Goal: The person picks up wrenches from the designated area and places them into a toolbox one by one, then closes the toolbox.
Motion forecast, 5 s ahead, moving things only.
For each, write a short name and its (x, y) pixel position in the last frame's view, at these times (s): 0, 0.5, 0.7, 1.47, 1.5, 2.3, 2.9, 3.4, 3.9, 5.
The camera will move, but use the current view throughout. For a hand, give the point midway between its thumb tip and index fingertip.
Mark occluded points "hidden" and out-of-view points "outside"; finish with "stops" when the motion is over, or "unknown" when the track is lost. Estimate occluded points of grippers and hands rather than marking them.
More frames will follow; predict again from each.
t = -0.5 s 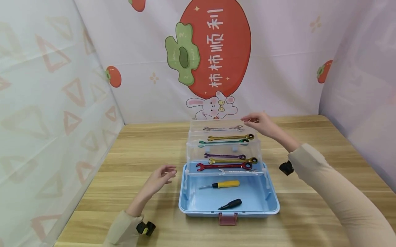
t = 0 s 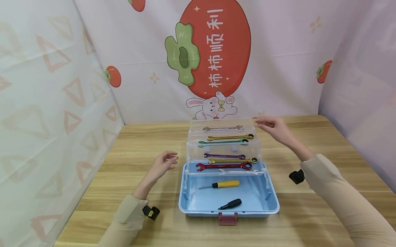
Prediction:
left hand: (176, 157) (181, 149) (183, 149) (185, 151) (185, 151) (186, 153) (186, 152) (185, 150) (184, 149) (182, 151)
right hand: (258, 123) (264, 133) (263, 138) (261, 149) (261, 149) (261, 150) (261, 150) (261, 147) (262, 146) (265, 146)

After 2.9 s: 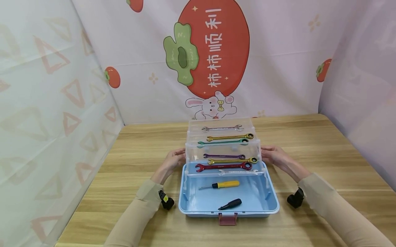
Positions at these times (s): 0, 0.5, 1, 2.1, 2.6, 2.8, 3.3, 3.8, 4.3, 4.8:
left hand: (186, 152) (185, 150) (184, 149) (181, 151) (176, 146) (175, 144) (178, 147) (179, 160) (178, 171) (180, 181)
right hand: (260, 149) (260, 146) (262, 145) (264, 146) (271, 141) (273, 140) (273, 143) (274, 155) (275, 167) (277, 178)

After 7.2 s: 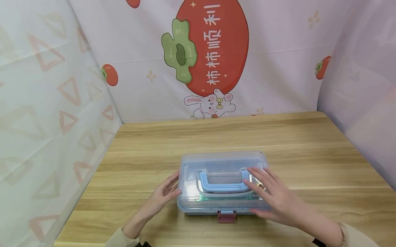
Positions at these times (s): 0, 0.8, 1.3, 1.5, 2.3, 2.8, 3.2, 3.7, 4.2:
right hand: (248, 198) (229, 214) (224, 217) (223, 216) (223, 217) (231, 223) (227, 222) (226, 214) (226, 212)

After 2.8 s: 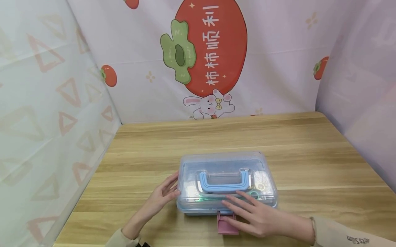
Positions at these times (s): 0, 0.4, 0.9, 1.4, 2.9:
right hand: (230, 224) (227, 222) (226, 214) (225, 212) unknown

